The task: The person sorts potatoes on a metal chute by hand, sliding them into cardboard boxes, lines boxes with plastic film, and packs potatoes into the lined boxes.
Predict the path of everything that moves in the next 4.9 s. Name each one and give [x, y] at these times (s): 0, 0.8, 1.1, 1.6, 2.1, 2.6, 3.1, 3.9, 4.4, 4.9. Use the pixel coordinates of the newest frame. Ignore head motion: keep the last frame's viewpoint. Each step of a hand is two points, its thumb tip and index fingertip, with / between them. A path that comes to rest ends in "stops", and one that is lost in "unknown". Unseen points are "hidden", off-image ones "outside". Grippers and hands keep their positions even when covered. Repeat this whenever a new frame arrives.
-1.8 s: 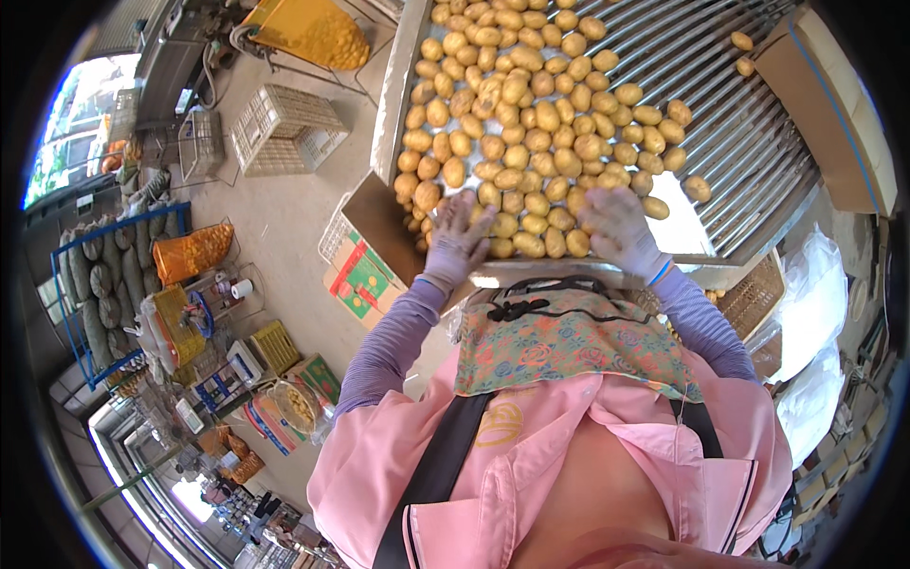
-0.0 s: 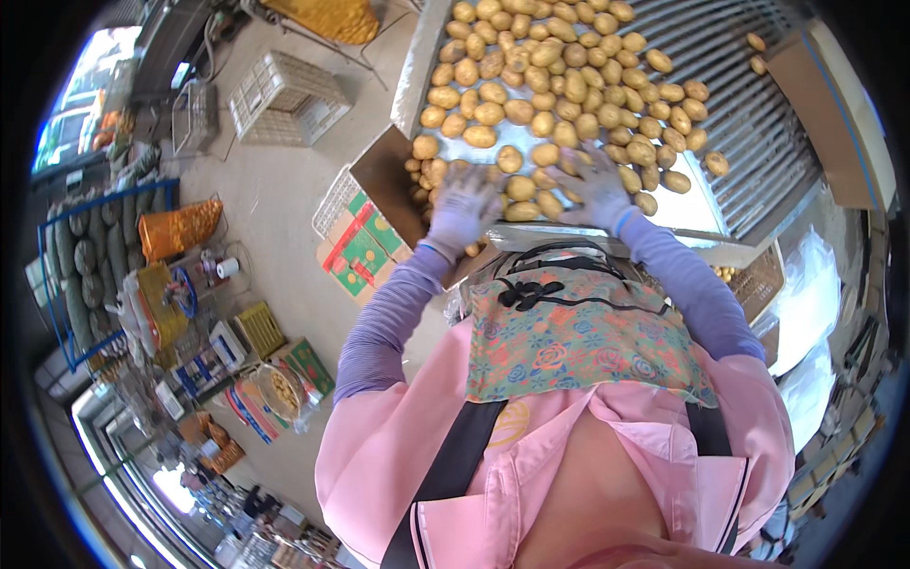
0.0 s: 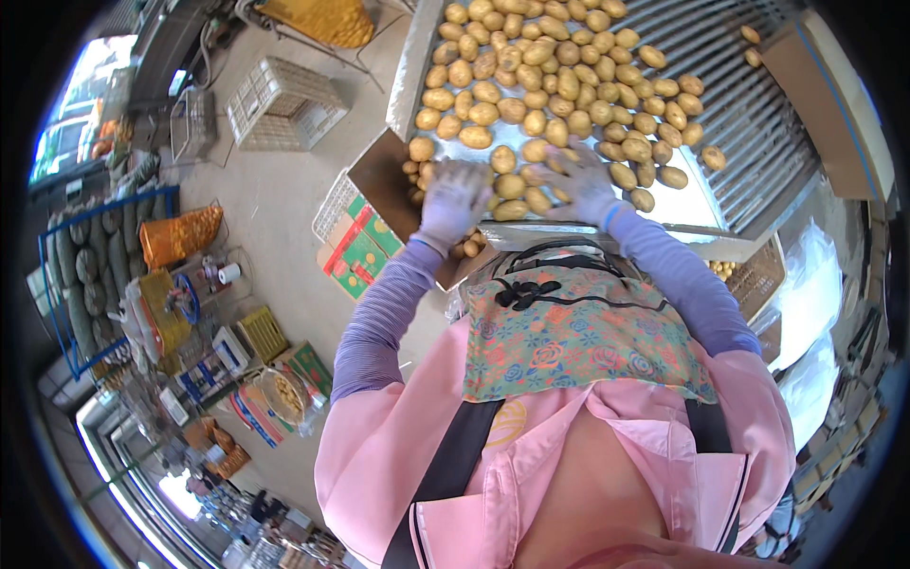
pile of yellow potatoes: [529, 149] [538, 134] [540, 158] [544, 139] [558, 122] [518, 139] [517, 113] [527, 125] [544, 112] [515, 161]
round brownish potato: [712, 158] [712, 158] [712, 158] [712, 158] [712, 158] [712, 158] [712, 158] [714, 139] [691, 209] [691, 209]
left hand: [490, 187]/[488, 164] [529, 126]/[507, 89] [497, 202]/[497, 163] [538, 171]/[539, 133] [555, 104]/[538, 71] [473, 164]/[464, 134] [603, 100]/[603, 81] [564, 162]/[565, 126] [549, 86]/[525, 50] [472, 202]/[468, 164]
right hand: [548, 210]/[532, 167] [555, 183]/[547, 149] [589, 210]/[582, 176] [577, 190]/[574, 180] [605, 106]/[619, 74] [513, 200]/[501, 162] [560, 196]/[567, 188] [697, 131]/[704, 118] [600, 49]/[596, 26] [561, 197]/[547, 158]

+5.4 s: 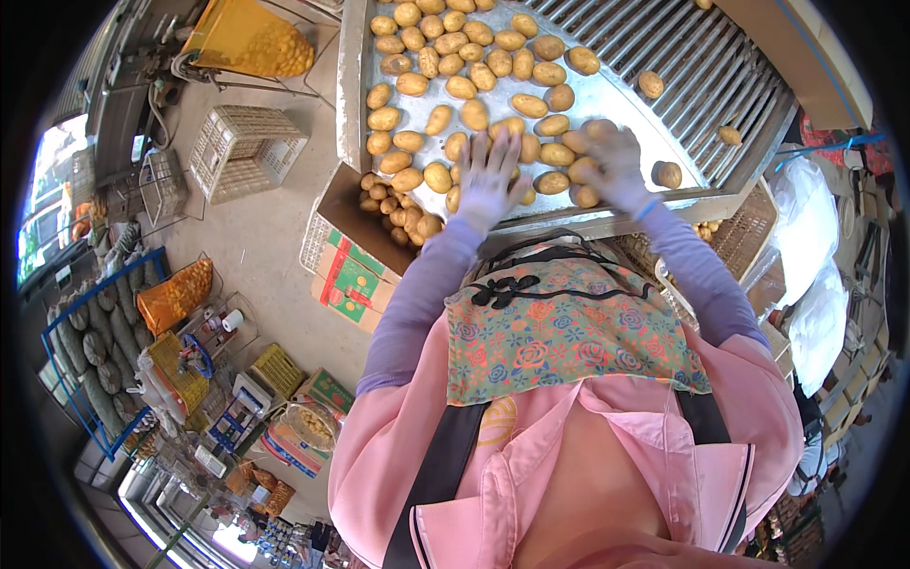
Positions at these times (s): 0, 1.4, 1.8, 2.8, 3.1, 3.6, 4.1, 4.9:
pile of yellow potatoes: [498, 142] [504, 107] [495, 161] [498, 164] [465, 147] [483, 135] [490, 167] [476, 146]
left hand: [525, 172]/[517, 131] [481, 34]/[460, 7] [480, 178]/[469, 144] [448, 208]/[441, 173] [420, 125]/[395, 102] [466, 171]/[464, 136] [533, 173]/[531, 135] [527, 166]/[517, 134]
right hand: [582, 168]/[583, 139] outside [531, 151]/[509, 117] [566, 190]/[542, 158] [478, 204]/[455, 188] [560, 74]/[562, 47] [579, 195]/[555, 165] [581, 144]/[566, 96]

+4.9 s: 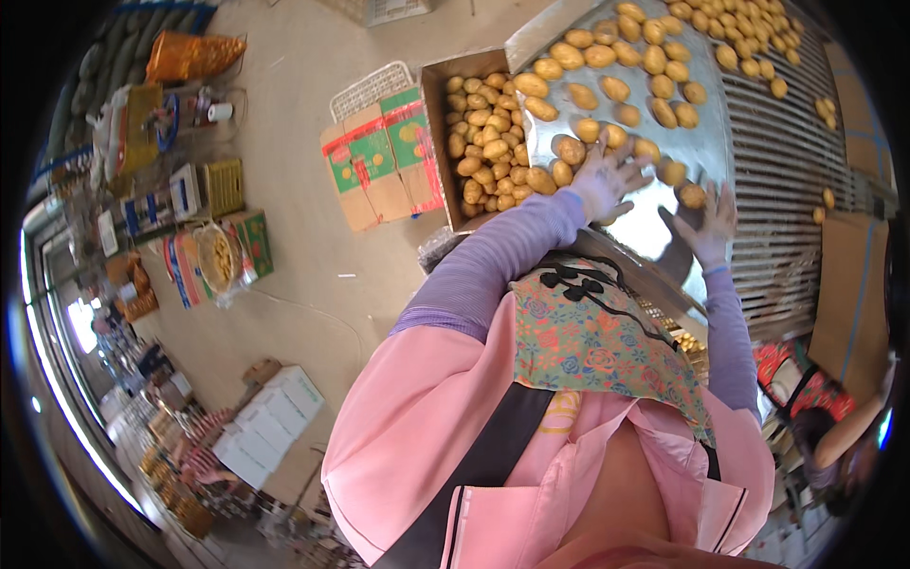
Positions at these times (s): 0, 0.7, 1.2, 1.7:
pile of yellow potatoes: [604, 142] [598, 70] [597, 119] [553, 99]
left hand: [630, 193]/[645, 167] [612, 107]/[603, 65] [544, 210]/[545, 179] [481, 221]/[460, 219]
right hand: [671, 216]/[696, 179] [620, 147]/[620, 127] [623, 120]/[649, 91] [535, 112]/[544, 89]

